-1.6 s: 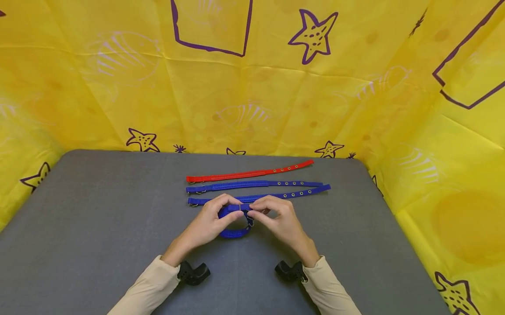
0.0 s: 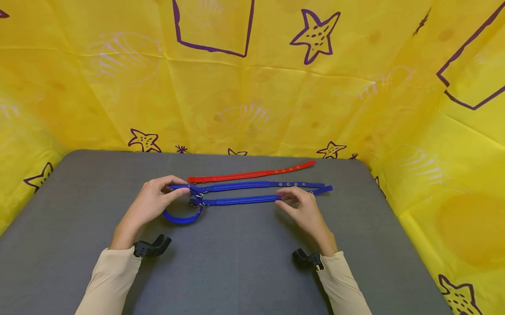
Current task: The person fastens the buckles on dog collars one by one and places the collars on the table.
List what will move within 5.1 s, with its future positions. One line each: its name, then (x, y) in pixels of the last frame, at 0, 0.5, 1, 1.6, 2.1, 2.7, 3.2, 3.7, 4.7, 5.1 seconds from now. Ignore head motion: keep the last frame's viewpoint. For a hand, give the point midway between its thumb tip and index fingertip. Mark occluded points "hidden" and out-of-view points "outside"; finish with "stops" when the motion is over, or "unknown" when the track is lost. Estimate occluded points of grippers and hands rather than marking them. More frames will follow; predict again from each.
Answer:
small blue dog collar: (182, 205) (160, 199) (162, 201) (163, 201) (156, 202) stops
left hand: (184, 190) (159, 185) (155, 185) (157, 185) (180, 196) (189, 204) (189, 204) (190, 203) (193, 199) (193, 199)
right hand: (275, 199) (298, 193) (314, 191) (318, 192) (321, 189) (317, 191) (317, 190) (319, 187) (305, 194) (308, 188)

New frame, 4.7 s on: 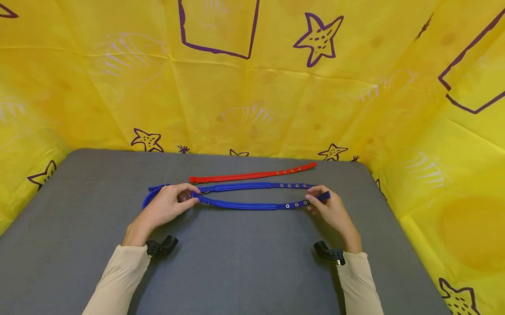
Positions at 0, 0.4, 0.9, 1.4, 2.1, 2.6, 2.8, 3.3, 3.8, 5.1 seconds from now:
large blue dog collar: (257, 207) (257, 203) (257, 208) (256, 213) (251, 218) stops
left hand: (195, 199) (195, 199) (199, 197) (203, 196) (209, 196) (212, 194) (214, 196) (221, 201) (228, 207) (235, 207)
right hand: (306, 196) (310, 189) (307, 189) (299, 190) (286, 194) (276, 198) (272, 201) (263, 207) (258, 209) (253, 212)

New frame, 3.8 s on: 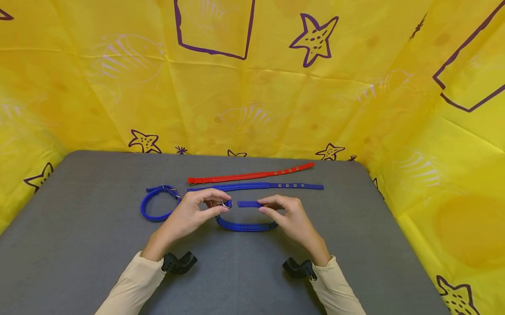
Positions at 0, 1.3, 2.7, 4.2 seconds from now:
left hand: (226, 207) (232, 207) (235, 209) (239, 215)
right hand: (256, 209) (251, 212) (251, 212) (244, 217)

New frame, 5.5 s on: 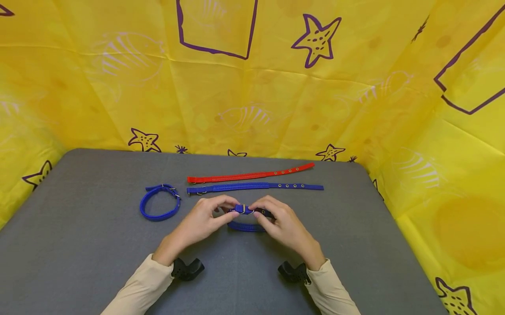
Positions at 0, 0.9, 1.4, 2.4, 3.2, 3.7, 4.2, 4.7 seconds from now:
left hand: (236, 212) (230, 207) (222, 202) (234, 215) (231, 223) (227, 225) (229, 225) (232, 223)

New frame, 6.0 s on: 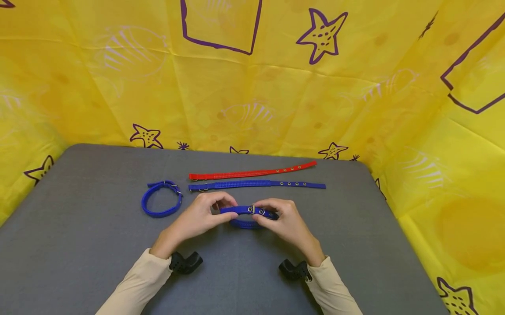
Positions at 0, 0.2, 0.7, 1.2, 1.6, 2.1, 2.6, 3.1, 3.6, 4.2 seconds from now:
large blue dog collar: (251, 216) (252, 215) (252, 216) (252, 216) (250, 218) (249, 219) (249, 221) (248, 221) (247, 222) (241, 223)

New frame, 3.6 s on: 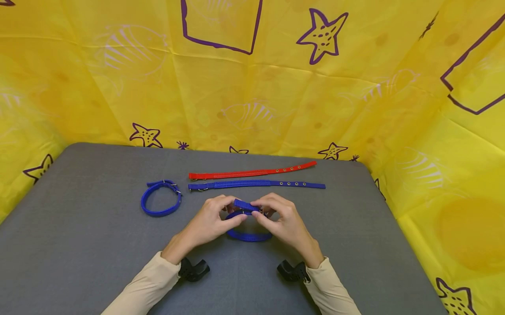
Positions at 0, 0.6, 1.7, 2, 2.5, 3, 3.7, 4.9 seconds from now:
large blue dog collar: (247, 221) (241, 223) (238, 223) (237, 222) (231, 219) (226, 218) (214, 218) (213, 214)
left hand: (240, 217) (241, 212) (237, 210) (237, 209) (228, 204) (215, 202) (201, 201) (192, 190)
right hand: (249, 213) (248, 210) (246, 217) (243, 217) (243, 215) (241, 219) (233, 226) (259, 208)

